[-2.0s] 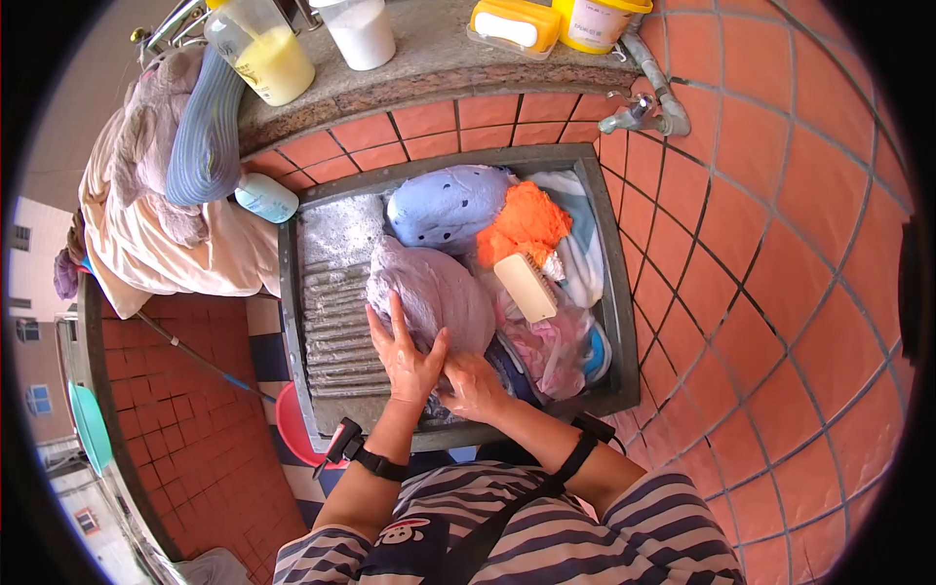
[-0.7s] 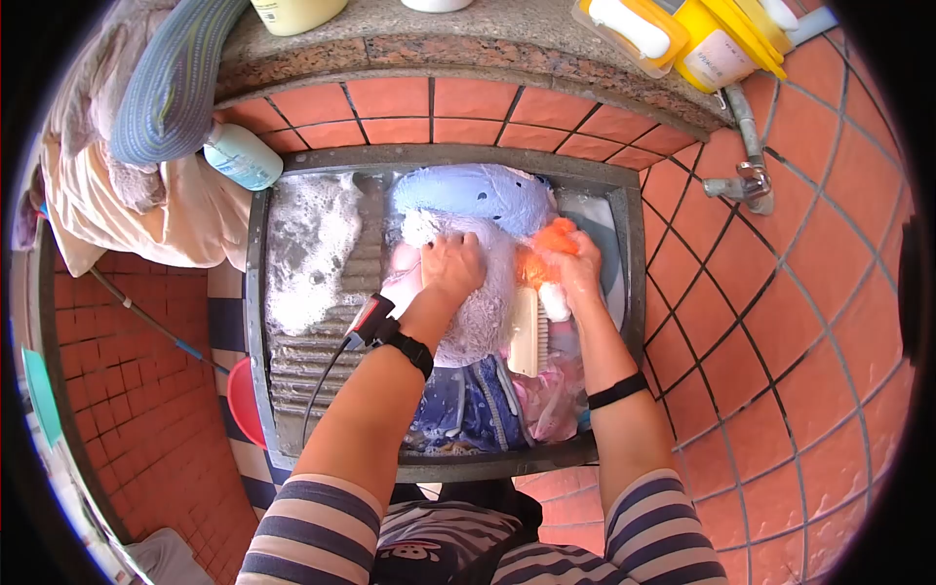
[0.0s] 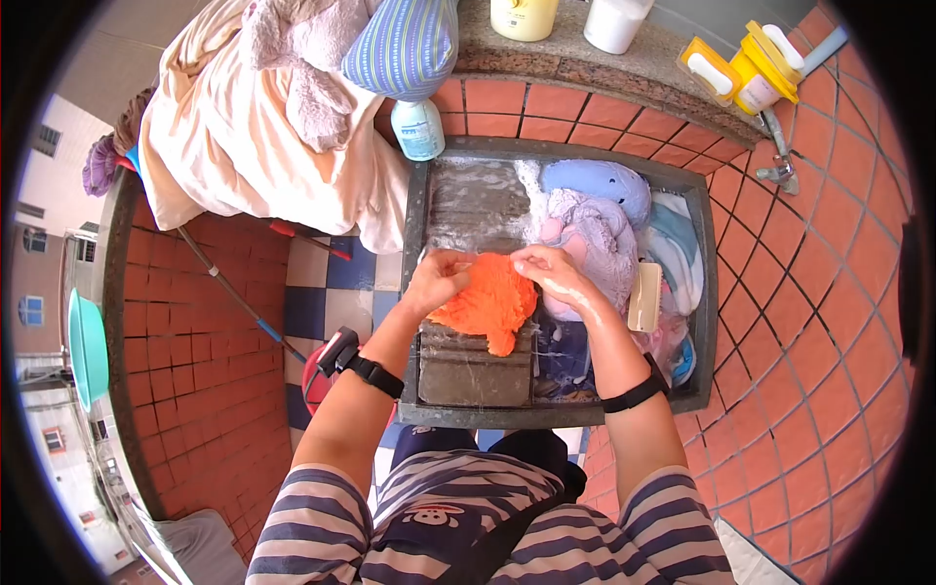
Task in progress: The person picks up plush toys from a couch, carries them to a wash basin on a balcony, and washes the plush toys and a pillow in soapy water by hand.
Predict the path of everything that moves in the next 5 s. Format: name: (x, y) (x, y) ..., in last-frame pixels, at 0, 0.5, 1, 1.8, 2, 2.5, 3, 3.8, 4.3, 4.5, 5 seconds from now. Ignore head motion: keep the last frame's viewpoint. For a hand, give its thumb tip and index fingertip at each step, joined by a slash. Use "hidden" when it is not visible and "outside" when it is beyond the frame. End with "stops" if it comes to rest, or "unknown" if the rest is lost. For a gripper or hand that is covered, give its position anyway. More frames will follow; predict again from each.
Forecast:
orange fox plush toy: (487, 300) (474, 310) (480, 305) (489, 293) (487, 273) (487, 278) (490, 274) (473, 299) (474, 299) (490, 262) (488, 276)
left hand: (467, 272)/(470, 257) (480, 319)/(468, 296) (479, 288)/(475, 272) (476, 289)/(475, 277) (481, 240)/(477, 244) (482, 233)/(477, 239) (486, 220)/(476, 223) (478, 318)/(480, 315) (471, 315)/(474, 312) (479, 220)/(479, 221) (474, 231)/(470, 241)
right hand: (515, 261)/(516, 250) (482, 321)/(491, 308) (480, 305)/(491, 289) (486, 305)/(496, 291) (491, 246)/(499, 243) (493, 240)/(500, 235) (502, 222)/(510, 214) (481, 323)/(493, 315) (482, 319)/(493, 313) (493, 204)/(501, 208) (498, 231)/(500, 234)

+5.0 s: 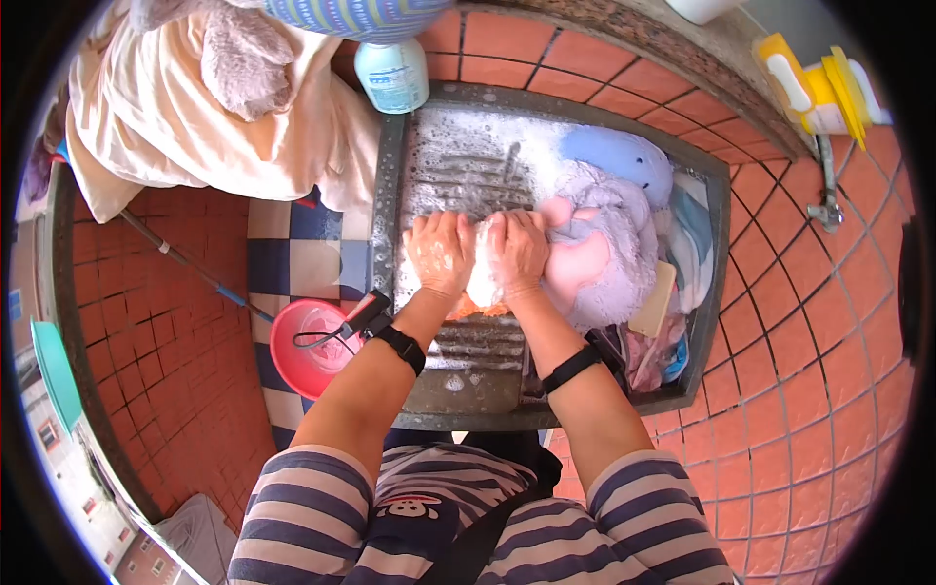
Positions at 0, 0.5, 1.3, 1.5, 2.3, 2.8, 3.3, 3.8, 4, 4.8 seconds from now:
orange fox plush toy: (480, 275) (576, 359) (595, 358) (591, 362) (605, 371) (631, 381) (692, 418) (621, 370) (600, 360) (575, 367)
left hand: (464, 214)/(457, 225) (524, 271)/(529, 297) (591, 362)/(586, 343) (576, 356)/(571, 355) (605, 388)/(603, 378) (579, 385)/(593, 341) (680, 431)/(693, 381) (619, 376)/(610, 346) (595, 346)/(588, 339) (573, 336)/(564, 336)
right hand: (495, 215)/(496, 216) (604, 383)/(643, 344) (605, 344)/(617, 328) (601, 341)/(603, 324) (636, 343)/(625, 340) (650, 388)/(654, 369) (736, 409)/(739, 383) (624, 374)/(638, 361) (604, 350)/(610, 343) (596, 322)/(602, 328)

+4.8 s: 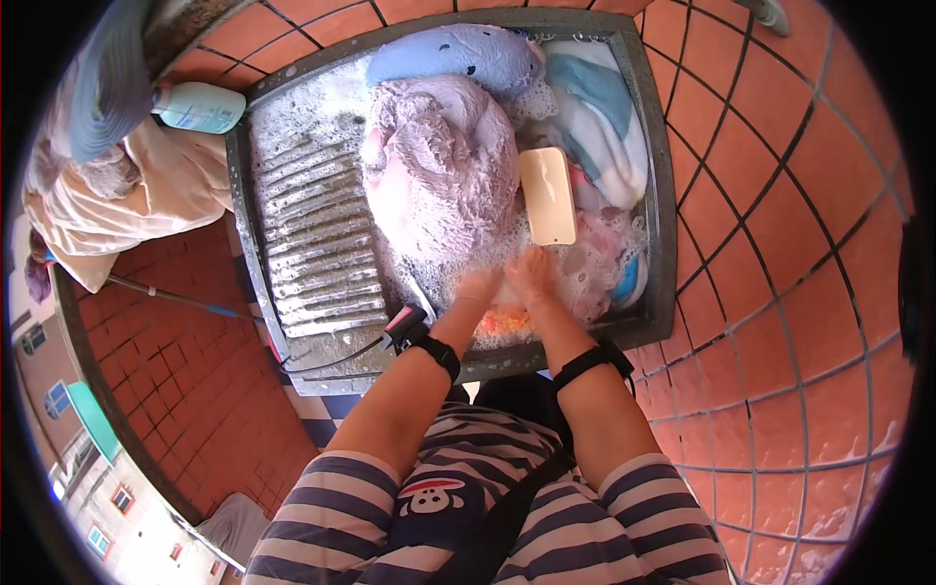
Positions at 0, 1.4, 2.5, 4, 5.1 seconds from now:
orange fox plush toy: (502, 307) (532, 301) (487, 369) (321, 431) (297, 374)
left hand: (497, 271)/(491, 273) (530, 286)/(522, 282) (415, 297)/(441, 297) (261, 384)/(306, 306) (211, 328)/(277, 304)
right hand: (504, 251)/(521, 255) (540, 277)/(555, 274) (530, 307)/(517, 342) (385, 480)/(378, 496) (655, 400)/(642, 398)

